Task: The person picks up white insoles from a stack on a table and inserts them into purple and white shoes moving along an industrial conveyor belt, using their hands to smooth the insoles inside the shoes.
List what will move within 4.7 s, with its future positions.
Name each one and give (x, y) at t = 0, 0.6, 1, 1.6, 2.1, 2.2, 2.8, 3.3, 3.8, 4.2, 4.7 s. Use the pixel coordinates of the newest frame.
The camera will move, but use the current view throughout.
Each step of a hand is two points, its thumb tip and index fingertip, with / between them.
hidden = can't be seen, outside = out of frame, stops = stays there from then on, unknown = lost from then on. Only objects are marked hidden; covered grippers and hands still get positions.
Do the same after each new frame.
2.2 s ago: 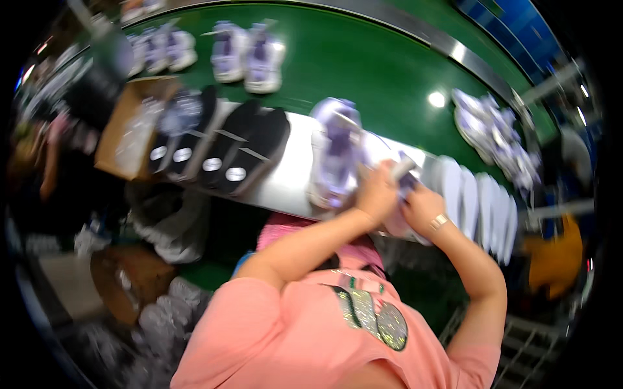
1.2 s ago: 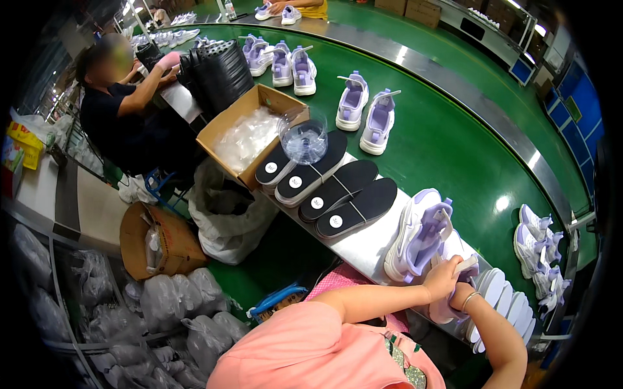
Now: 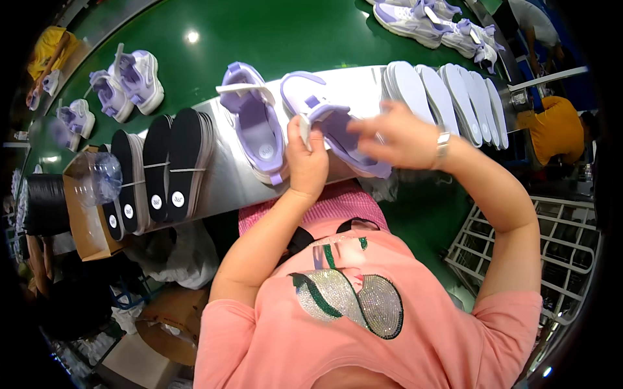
purple and white sneaker: (253, 124) (253, 124) (257, 112) (196, 39) (189, 43) stops
purple and white sneaker: (333, 124) (342, 121) (326, 116) (248, 40) (233, 30) stops
purple and white sneaker: (409, 23) (409, 23) (409, 23) (409, 23) (402, 33) (397, 32) (354, 22) (307, 113) (314, 118) (319, 116) (319, 119)
purple and white sneaker: outside outside outside outside (388, 2) (388, 3) outside (331, 70) (337, 71) (358, 86) (358, 86)
white insole: (410, 92) (410, 92) (410, 92) (410, 92) (410, 92) (410, 92) (410, 92) (410, 92) (410, 92) (420, 99) (427, 71)
left hand: (319, 126)/(309, 111) (338, 105)/(323, 96) (297, 131)/(270, 120) (228, 43)/(212, 45) (296, 124)/(293, 109) (297, 124)/(294, 108) (306, 112)/(294, 98) (330, 120)/(296, 93) (294, 84)/(296, 83) (306, 90)/(297, 86) (315, 101)/(305, 86)
right hand: (372, 146)/(369, 139) (372, 171)/(372, 166) (339, 171)/(347, 167) (380, 52)/(377, 37) (432, 30)/(430, 20) (426, 26)/(424, 13) (386, 19)/(389, 14) (342, 116)/(353, 103) (345, 116)/(356, 98) (418, 107)/(430, 98) (439, 108)/(444, 107)

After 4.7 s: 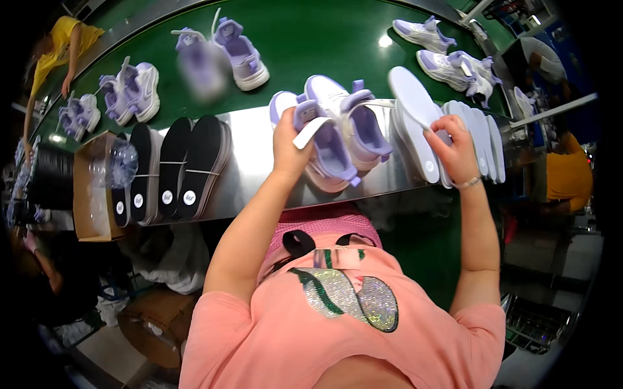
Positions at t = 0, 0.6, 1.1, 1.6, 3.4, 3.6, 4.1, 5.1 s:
purple and white sneaker: (313, 143) (295, 131) (298, 135) (299, 138) (267, 133) stops
purple and white sneaker: (349, 119) (349, 119) (349, 119) (349, 119) (337, 139) (338, 136) (342, 143) (338, 132)
white insole: (417, 102) hidden hidden hidden (277, 153) (277, 153) (277, 153) hidden
white insole: (440, 134) (440, 134) (440, 134) (440, 134) (431, 124) (432, 133) (420, 162) hidden
left hand: (312, 126)/(303, 112) (298, 132)/(293, 112) (302, 134)/(293, 115) (304, 134)/(296, 117) (336, 134)/(330, 106) (340, 129)/(333, 108) (335, 119)/(319, 102) (330, 124)/(323, 108)
right hand: (426, 137)/(431, 136) (311, 163)/(317, 156) (302, 160)/(297, 147) (300, 176)/(294, 168) (423, 142)/(431, 134) (431, 150)/(444, 142) (422, 155)/(420, 167) (338, 161)/(345, 159)

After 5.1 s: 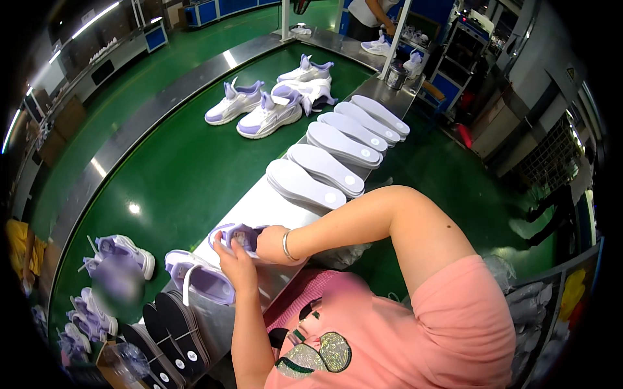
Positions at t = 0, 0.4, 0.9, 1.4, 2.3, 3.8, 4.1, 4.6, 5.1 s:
purple and white sneaker: (201, 277) (201, 277) (201, 277) (201, 277) (201, 277) (201, 277) (201, 277) (201, 277) (179, 263)
purple and white sneaker: (243, 241) (250, 244) (254, 239) (257, 239) (270, 243) (247, 251) (255, 256) (247, 253) (218, 251)
left hand: (233, 241)/(221, 232) (232, 241)/(220, 233) (235, 237)/(222, 228) (235, 234)/(228, 227) (231, 228)/(240, 226) (268, 259)/(264, 250) (115, 362)/(110, 360) (197, 308)/(171, 299) (208, 264)/(188, 251)
right hand: (262, 260)/(268, 251) (262, 254)/(263, 253) (272, 254)/(272, 252) (295, 254)/(294, 254) (253, 232)/(243, 227) (285, 246)/(279, 242) (307, 277)/(285, 262) (288, 272)/(284, 264) (253, 290)/(237, 276)

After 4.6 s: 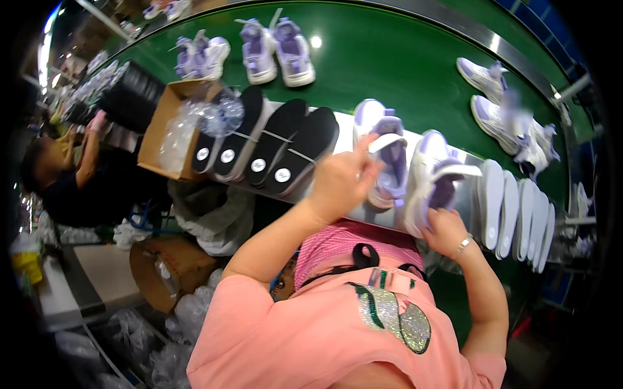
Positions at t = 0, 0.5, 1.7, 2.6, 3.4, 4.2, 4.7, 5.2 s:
purple and white sneaker: (382, 154) (379, 118) (314, 50) stops
purple and white sneaker: (432, 185) (419, 154) (346, 66) stops
purple and white sneaker: (496, 124) (496, 124) (475, 109) (420, 171) (405, 180) (416, 174) stops
purple and white sneaker: (483, 78) (483, 78) (477, 78) (450, 152) (437, 156) stops
white insole: (491, 202) (491, 202) hidden hidden (489, 198) (496, 194) (459, 189) hidden
left hand: (371, 163)/(367, 130) (400, 149)/(399, 123) (397, 163)/(395, 147) (436, 198)/(417, 160) (412, 150)/(412, 155) (431, 170)/(421, 148) (429, 171)/(421, 152) (432, 177)/(426, 167)
right hand: (427, 231)/(431, 223) (409, 209)/(414, 187) (501, 103)/(502, 99) (442, 198)/(450, 187) (482, 203)/(493, 201) (495, 196)/(502, 196) (456, 225)/(459, 223) (432, 215)/(435, 198)

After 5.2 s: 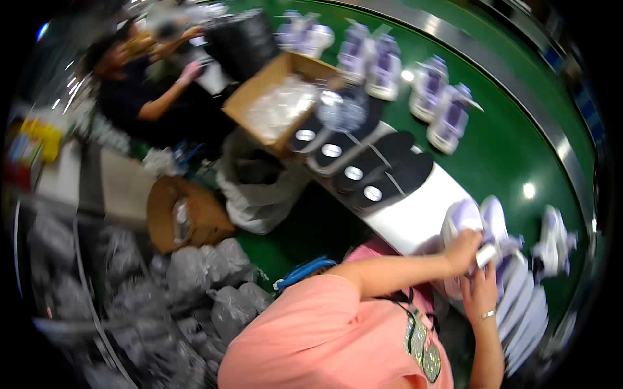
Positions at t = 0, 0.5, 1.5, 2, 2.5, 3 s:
left hand: (481, 250)/(480, 240) (476, 248)/(476, 237) (473, 245)/(479, 231) (480, 248)/(480, 234) (487, 234)/(481, 237) (473, 215)/(479, 221)
right hand: (468, 282)/(477, 269) (461, 277)/(463, 273) (461, 263)/(463, 254) (458, 293)/(465, 284) (479, 266)/(486, 254) (478, 253)/(479, 252)

